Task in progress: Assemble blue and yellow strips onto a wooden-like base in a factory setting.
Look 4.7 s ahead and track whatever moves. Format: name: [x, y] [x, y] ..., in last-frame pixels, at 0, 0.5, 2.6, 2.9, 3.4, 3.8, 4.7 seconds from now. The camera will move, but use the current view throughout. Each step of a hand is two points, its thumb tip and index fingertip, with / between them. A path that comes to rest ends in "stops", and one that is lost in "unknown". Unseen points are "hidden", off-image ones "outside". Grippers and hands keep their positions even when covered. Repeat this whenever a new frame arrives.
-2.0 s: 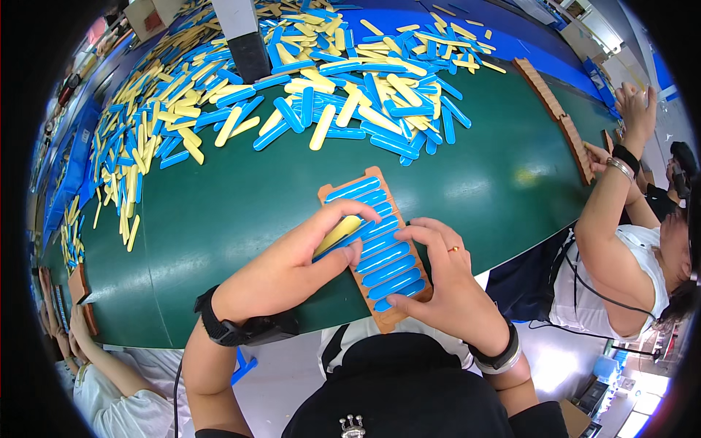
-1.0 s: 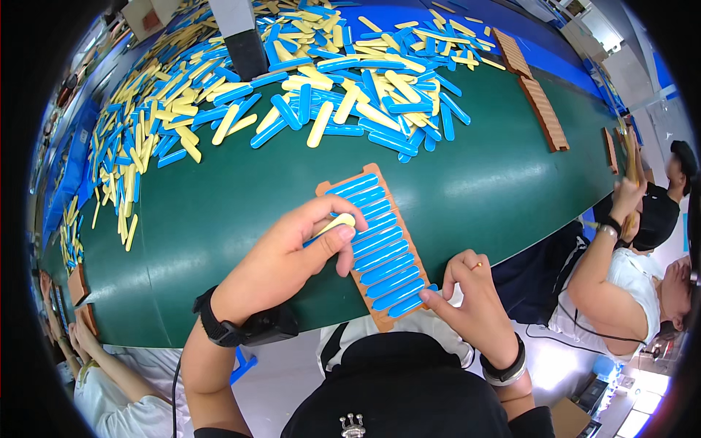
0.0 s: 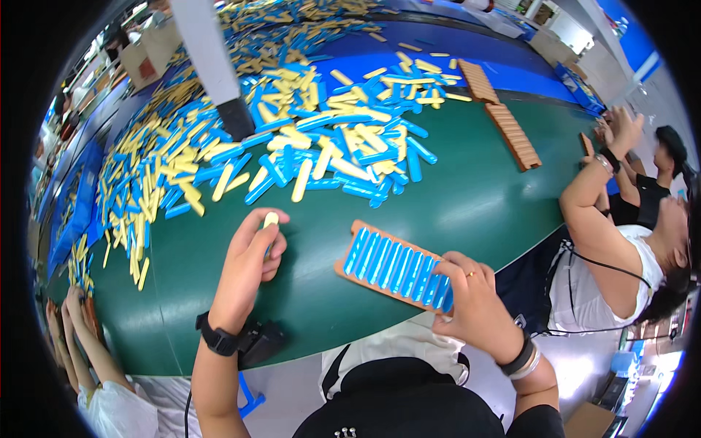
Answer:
brown grooved tray: [401, 269] [522, 138] [522, 138] [522, 138] [522, 138] [522, 138] hidden
blue strip: [449, 296] [483, 186] hidden hidden hidden hidden hidden
blue strip: hidden hidden [310, 232] [328, 280] [322, 278] stops
blue and yellow strip: [271, 223] [272, 228] [241, 216] [248, 222] [285, 239] [320, 274] [331, 271]
left hand: [276, 226]/[286, 222] [272, 232]/[282, 228] [265, 233]/[279, 209] [259, 224]/[264, 207] [303, 246]/[305, 253] [291, 238]/[302, 245] [323, 190]/[313, 160]
right hand: [442, 313]/[441, 268] [497, 192]/[514, 152] [326, 236]/[335, 231] [339, 278]/[351, 255] [317, 223]/[329, 225] [358, 315]/[348, 289] [376, 294]/[343, 278]

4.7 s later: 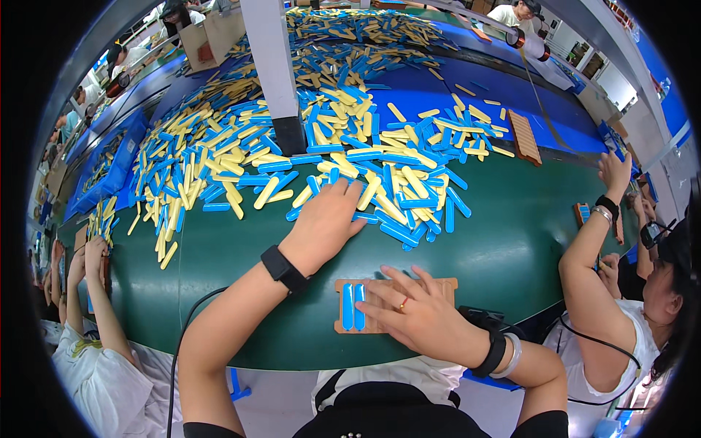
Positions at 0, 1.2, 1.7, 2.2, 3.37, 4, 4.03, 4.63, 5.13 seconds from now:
blue strip: hidden [397, 265] [373, 312] [371, 298] stops
blue strip: hidden [344, 251] [333, 297] [377, 319] [383, 293] [382, 296] stops
blue strip: hidden hidden hidden hidden [394, 238] [402, 306] [403, 306] [405, 300] [405, 300]
left hand: [362, 221]/[358, 191] [369, 259]/[371, 257] [323, 311]/[325, 289] [359, 331]/[357, 328] [326, 347]/[334, 340] [371, 357]/[378, 313] [371, 359]/[377, 315] [377, 370]/[375, 329] [378, 326]/[385, 288]
right hand: [389, 327]/[363, 308] [401, 271]/[396, 252] [379, 357]/[373, 314] [384, 323]/[378, 302] [417, 242]/[414, 234] [416, 325]/[407, 307] [416, 326]/[406, 307] [403, 248]/[401, 237] [420, 239]/[423, 235]

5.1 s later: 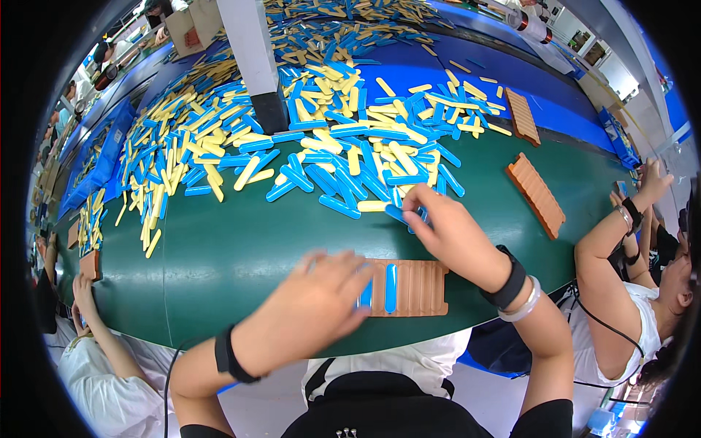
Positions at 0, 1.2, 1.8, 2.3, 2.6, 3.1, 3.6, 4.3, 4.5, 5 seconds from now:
blue strip: [399, 215] [378, 300] [378, 277] [380, 280] [382, 287] [382, 278] stops
blue strip: hidden hidden [338, 216] [336, 228] [339, 234] [388, 298] [403, 286] stops
blue strip: hidden hidden hidden hidden hidden [373, 299] [347, 298] [406, 306] [416, 288] [418, 285]
blue strip: hidden hidden hidden [321, 233] [321, 233] [321, 233] [321, 233] [321, 233] [321, 233] [351, 222]
left hand: [363, 312]/[370, 271] [355, 203]/[354, 194] [324, 227]/[320, 222] [324, 240]/[319, 232] [326, 245]/[320, 237] [369, 318]/[359, 305] [349, 318]/[343, 303] [370, 324]/[366, 318] [311, 238]/[298, 230] [350, 231]/[345, 224]
right hand: [408, 219]/[413, 214] [377, 335]/[379, 308] [388, 300]/[376, 279] [393, 298]/[379, 278] [397, 305]/[391, 287] [396, 302]/[383, 270] [408, 283]/[419, 254] [407, 315]/[414, 295] [419, 288]/[432, 267] [421, 232]/[414, 219]

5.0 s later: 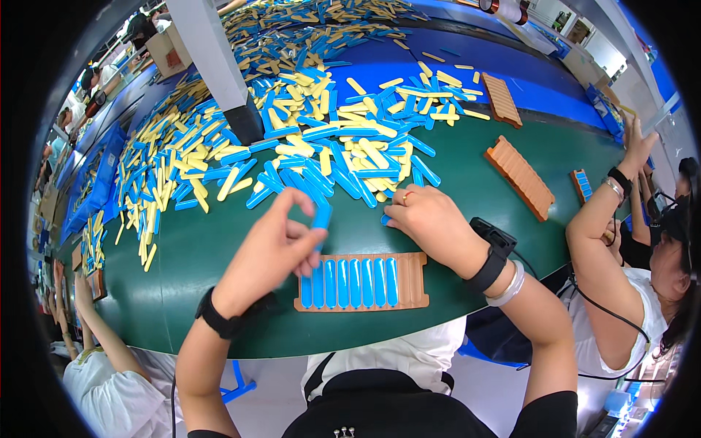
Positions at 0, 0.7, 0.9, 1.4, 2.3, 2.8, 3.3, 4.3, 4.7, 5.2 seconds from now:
brown grooved tray: [361, 283] [361, 283] [361, 283] [361, 283] [361, 283] [356, 281] [432, 254] [514, 227] [520, 216] [527, 184]
blue strip: [320, 222] [414, 287] [408, 289] [407, 287] [404, 281] [397, 279] hidden hidden hidden hidden
blue strip: [387, 218] [426, 251] [438, 262] [416, 277] [416, 280] [409, 278] hidden hidden hidden hidden
blue strip: hidden [429, 214] [445, 245] [445, 245] [445, 245] [444, 240] [509, 236] [525, 240] [527, 227] [528, 229]
left hand: [320, 231]/[316, 225] [398, 316]/[418, 301] [389, 312]/[410, 299] [382, 310]/[402, 286] [381, 321]/[383, 238] [306, 313]/[319, 252] [387, 294]/[388, 238] [492, 278]/[508, 226] [495, 264]/[507, 213] [476, 258]/[480, 206]
right hand: [398, 226]/[391, 213] [447, 248]/[437, 237] [451, 286]/[440, 277] [430, 317]/[416, 306] [433, 322]/[425, 309] [447, 283]/[444, 254] [498, 262]/[501, 245] [516, 270]/[517, 251] [520, 246]/[519, 233] [528, 206]/[538, 185]

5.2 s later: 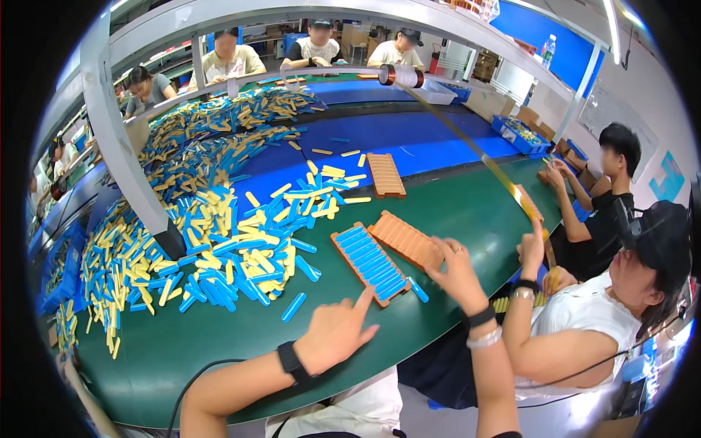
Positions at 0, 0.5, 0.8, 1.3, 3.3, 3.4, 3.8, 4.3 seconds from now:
brown grooved tray: [370, 263] [322, 275] stops
brown grooved tray: [406, 242] [398, 234] [300, 378] [277, 352] stops
bunch of blue and yellow strips: hidden hidden hidden [238, 224] [216, 381] [215, 380] [211, 382] [216, 385]
blue and yellow strip: hidden hidden hidden hidden [237, 345] [240, 336] [254, 358] [255, 366]
left hand: [372, 329]/[364, 285] [232, 315]/[213, 265] [276, 283]/[276, 248] [248, 232]/[250, 231] [221, 388]/[222, 365] [221, 389]/[222, 367] [218, 392]/[217, 371] [220, 391]/[225, 379]
right hand: [427, 267]/[433, 244] [407, 275]/[421, 239] [334, 390]/[311, 347] [281, 344]/[269, 315] [236, 347]/[239, 346] [241, 344]/[244, 340] [260, 364]/[258, 356] [250, 359]/[241, 339]

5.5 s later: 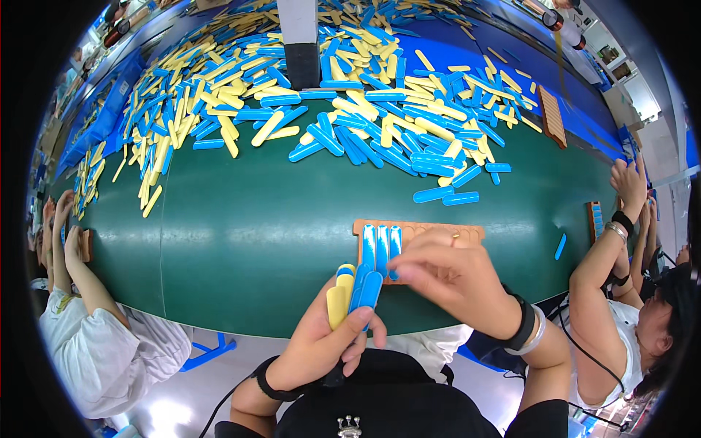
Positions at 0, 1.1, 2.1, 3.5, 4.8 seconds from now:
bunch of blue and yellow strips: [354, 293] [366, 290] [368, 297] [412, 312] [369, 279]
left hand: [368, 306]/[372, 282] [379, 303]/[380, 279] [390, 309]/[395, 300] [422, 323]/[427, 295] [377, 291]/[377, 256]
right hand: [401, 282]/[399, 268] [416, 282]/[412, 257] [418, 233]/[414, 210] [423, 309]/[421, 272] [440, 284]/[441, 262]

